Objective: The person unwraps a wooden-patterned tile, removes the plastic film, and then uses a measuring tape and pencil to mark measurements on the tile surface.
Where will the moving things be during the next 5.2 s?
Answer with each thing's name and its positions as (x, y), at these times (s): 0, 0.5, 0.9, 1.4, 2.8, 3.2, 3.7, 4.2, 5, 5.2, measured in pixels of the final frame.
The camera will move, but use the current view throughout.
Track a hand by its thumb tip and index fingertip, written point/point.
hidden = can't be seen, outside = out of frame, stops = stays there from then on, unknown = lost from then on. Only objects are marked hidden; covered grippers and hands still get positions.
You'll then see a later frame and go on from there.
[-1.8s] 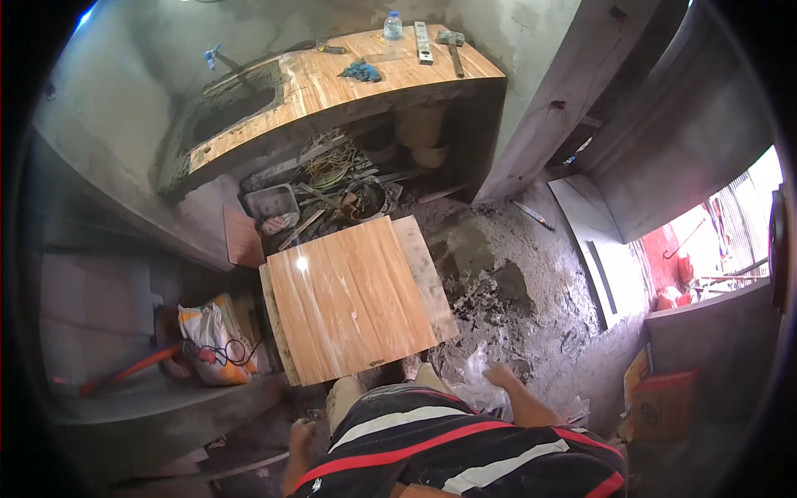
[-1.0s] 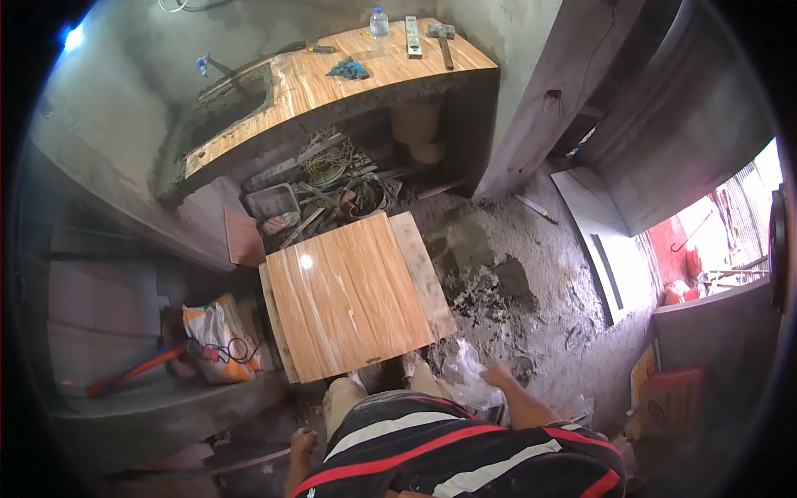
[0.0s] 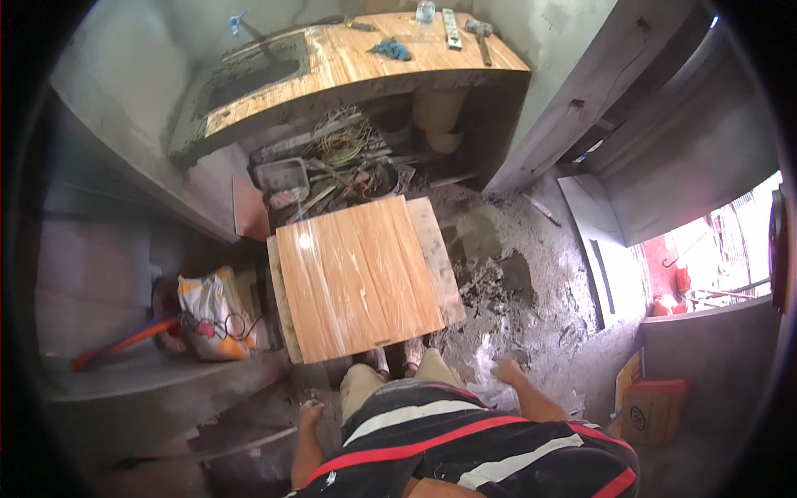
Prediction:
clear plastic film: (488, 373) (474, 361) (485, 347) (480, 334) (438, 375) (443, 371) (450, 364) (477, 357) (479, 333) (447, 309)
left hand: (323, 404)/(321, 404) (308, 380)/(305, 375) (323, 364)/(316, 361) (325, 396)/(318, 392) (283, 390)/(281, 385) (283, 380)/(279, 375) (285, 370)/(283, 366) (308, 351)/(306, 348) (336, 340)/(332, 339) (388, 301)/(391, 310)
right hand: (490, 370)/(495, 362) (482, 365)/(487, 359) (493, 340)/(496, 337) (487, 329)/(487, 324) (448, 375)/(454, 371) (451, 376)/(460, 371) (458, 365)/(466, 363) (475, 341)/(479, 338) (471, 310)/(472, 314) (445, 293)/(439, 298)

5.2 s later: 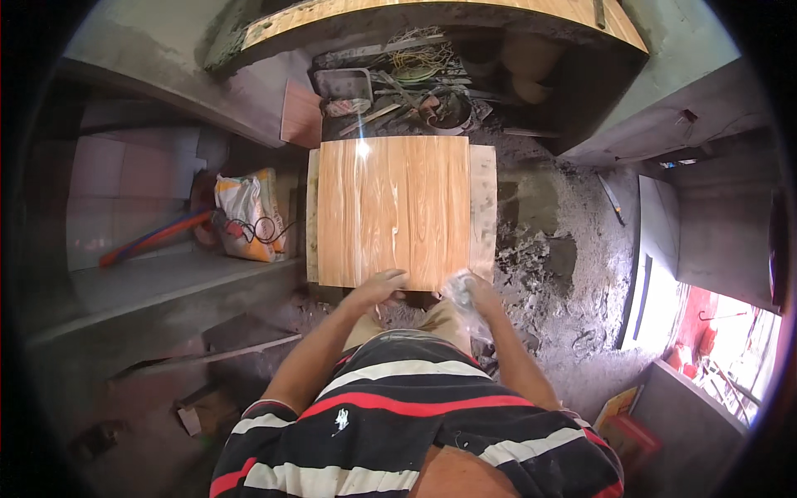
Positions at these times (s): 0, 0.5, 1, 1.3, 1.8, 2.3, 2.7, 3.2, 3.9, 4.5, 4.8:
large wood-patterned tile: (394, 212) (394, 212) (394, 212) (394, 212) (394, 212) (394, 212) (394, 212) (405, 215) (399, 219) (386, 211) (409, 224)
clear plastic film: (463, 299) (373, 297) (264, 282) (273, 307) (283, 311) (284, 259) (313, 215) (370, 149) (370, 153) (319, 154) (317, 210)
left hand: (403, 274)/(405, 280) (358, 288)/(366, 291) (254, 271)/(259, 268) (263, 299)/(264, 293) (276, 303)/(280, 298) (285, 247)/(287, 243) (324, 204)/(326, 201) (368, 136)/(369, 135) (377, 143)/(372, 143) (331, 143)/(333, 139) (306, 185)/(309, 192)
right hand: (467, 282)/(461, 282) (363, 303)/(370, 291) (364, 320)/(367, 322) (399, 333)/(402, 335) (418, 321)/(421, 320) (390, 323)/(388, 325) (417, 308)/(417, 313) (415, 284)/(409, 286) (418, 292)/(411, 296) (450, 259)/(449, 264) (481, 216)/(487, 231)

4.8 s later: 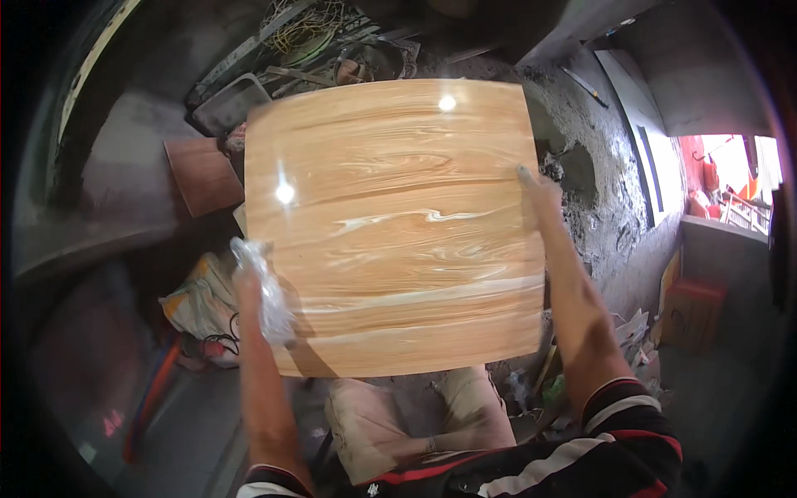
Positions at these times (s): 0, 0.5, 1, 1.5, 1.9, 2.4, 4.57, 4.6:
large wood-patterned tile: (396, 227) (403, 228) (395, 220) (388, 222) (379, 224) stops
clear plastic film: (265, 289) (370, 382) (437, 386) (459, 355) (458, 345) (470, 346) (270, 253) (270, 254)
left hand: (229, 268)/(238, 272) (346, 356)/(349, 352) (426, 357)/(433, 352) (450, 335)/(455, 328) (440, 320)/(446, 316) (452, 320)/(459, 316) (248, 188)/(242, 183) (248, 188)/(240, 184)
right hand: (503, 167)/(514, 181) (434, 91)/(461, 98) (330, 123)/(358, 100) (301, 164)/(317, 136) (293, 170)/(307, 143) (294, 177)/(298, 161) (455, 294)/(442, 313) (453, 294)/(442, 312)

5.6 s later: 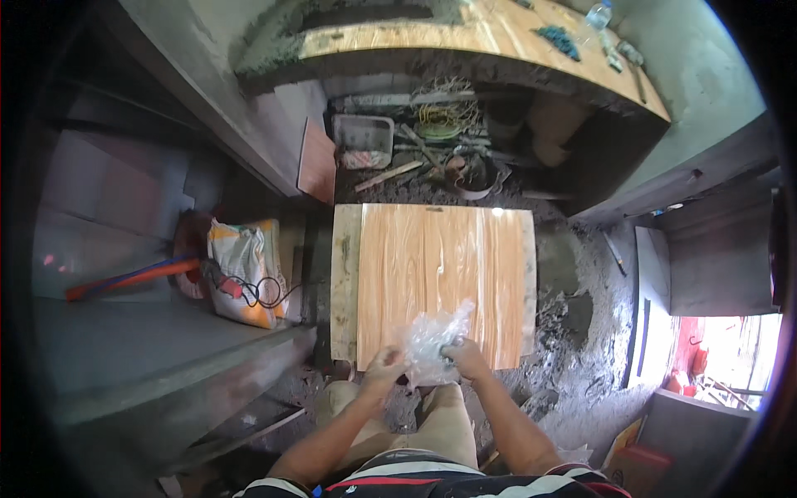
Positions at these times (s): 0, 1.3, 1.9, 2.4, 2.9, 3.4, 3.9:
clear plastic film: (435, 342) (428, 438) (513, 467) (470, 487) (461, 476) (448, 487) (435, 497)
left hand: (407, 360)/(402, 348) (442, 484)/(447, 487) outside (394, 421)/(367, 378) (365, 390)/(362, 370) (347, 408)/(341, 395) (370, 419)/(369, 403)
right hand: (444, 351)/(440, 350) outside/(441, 490) outside outside outside outside outside

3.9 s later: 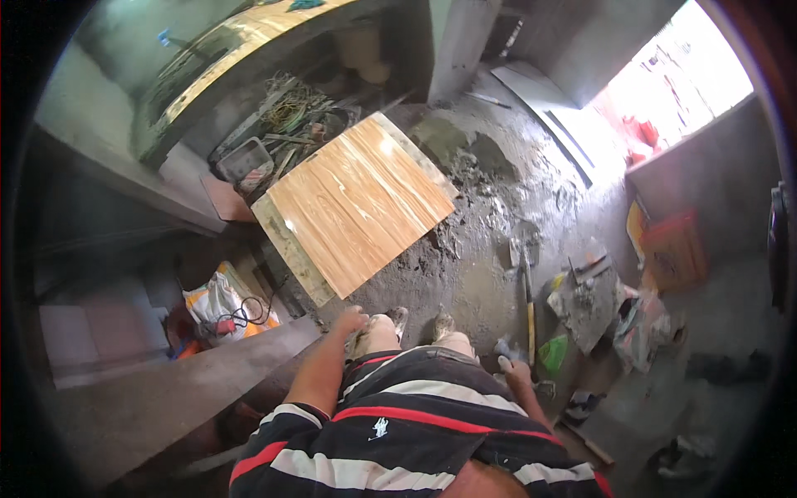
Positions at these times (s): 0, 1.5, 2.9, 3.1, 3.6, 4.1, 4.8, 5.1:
clear plastic film: (504, 364) (519, 410) stops
left hand: (367, 317)/(360, 309) (502, 323)/(494, 315) (526, 308)/(520, 302) (520, 343)/(512, 336) (481, 424)/(467, 415) (429, 452)/(418, 449) (442, 488)/(432, 488) (467, 485)/(459, 483)
right hand: (500, 359)/(506, 366) (522, 447)/(522, 447) (513, 459)/(509, 461) (545, 453)/(543, 452) (548, 470)/(547, 470) (575, 405)/(572, 403) (553, 406)/(551, 404) (560, 399)/(557, 397)

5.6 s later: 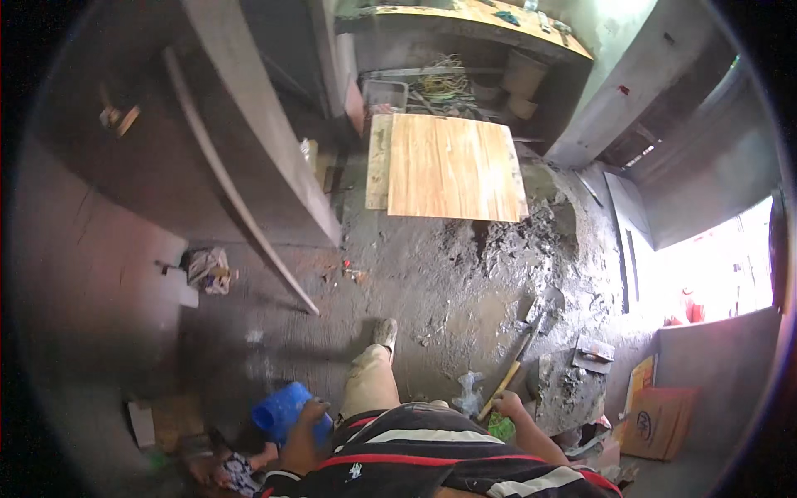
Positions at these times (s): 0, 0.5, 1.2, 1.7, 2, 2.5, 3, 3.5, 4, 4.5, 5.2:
left hand: (329, 405)/(324, 402) (308, 289)/(305, 288) (350, 259)/(340, 264) (352, 220)/(340, 225) (351, 191)/(341, 195) (344, 158)/(342, 163) (336, 156)/(336, 160) (405, 176)/(403, 177) (434, 188)/(433, 190) (463, 193)/(464, 196) (461, 316)/(463, 313)
right hand: (493, 402)/(493, 400) (476, 336)/(477, 338) (490, 219)/(491, 223) (511, 261)/(513, 265) (500, 228)/(500, 231) (459, 231)/(461, 237) (444, 197)/(442, 200) (460, 342)/(457, 344) (394, 342)/(390, 342) (330, 325)/(330, 326) (337, 439)/(336, 437)

